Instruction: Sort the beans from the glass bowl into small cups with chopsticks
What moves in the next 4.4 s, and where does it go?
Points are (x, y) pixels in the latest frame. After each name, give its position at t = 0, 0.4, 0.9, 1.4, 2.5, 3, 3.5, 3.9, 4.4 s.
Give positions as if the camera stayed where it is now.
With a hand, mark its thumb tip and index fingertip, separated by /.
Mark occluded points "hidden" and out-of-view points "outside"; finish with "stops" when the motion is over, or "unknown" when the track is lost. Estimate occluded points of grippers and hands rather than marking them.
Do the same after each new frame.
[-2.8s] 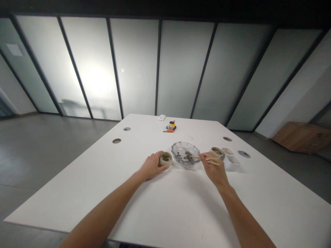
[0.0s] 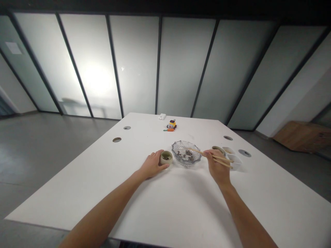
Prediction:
right hand: (206, 151)/(203, 155) (199, 155)/(198, 157) stops

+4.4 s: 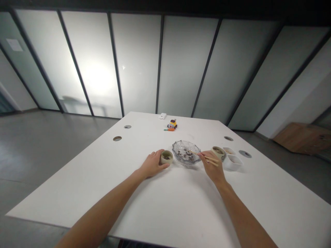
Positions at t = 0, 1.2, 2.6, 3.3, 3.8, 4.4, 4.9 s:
pair of wooden chopsticks: (205, 158) (204, 158) (199, 158) (205, 157) (196, 157) stops
right hand: (199, 154)/(198, 157) (198, 156)/(197, 158) (195, 156)/(193, 159) (202, 151)/(198, 155) (191, 155)/(190, 156) stops

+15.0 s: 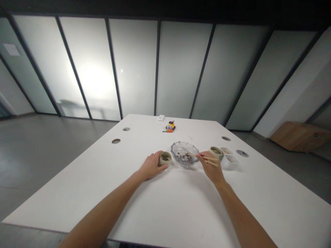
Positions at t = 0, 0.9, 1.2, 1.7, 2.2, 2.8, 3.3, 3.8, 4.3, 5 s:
pair of wooden chopsticks: (204, 158) (204, 157) (197, 159) (193, 160) (195, 160) (200, 159) (199, 159) (200, 159) (200, 159) (203, 157)
right hand: (197, 155)/(197, 158) (200, 152)/(197, 155) (191, 156)/(191, 159) (188, 158)/(187, 162) (189, 157)/(188, 160) (194, 157)/(193, 157) (194, 157)/(193, 161) (195, 157)/(195, 160) (195, 157)/(195, 160) (201, 152)/(198, 156)

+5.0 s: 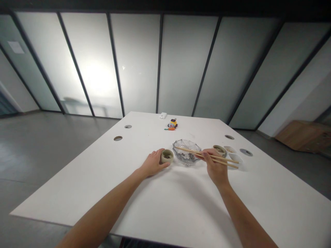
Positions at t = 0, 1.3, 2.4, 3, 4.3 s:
right hand: (203, 151)/(200, 155) (202, 153)/(202, 156) (202, 152)/(201, 156) (198, 153)/(197, 156) (195, 154)/(193, 157)

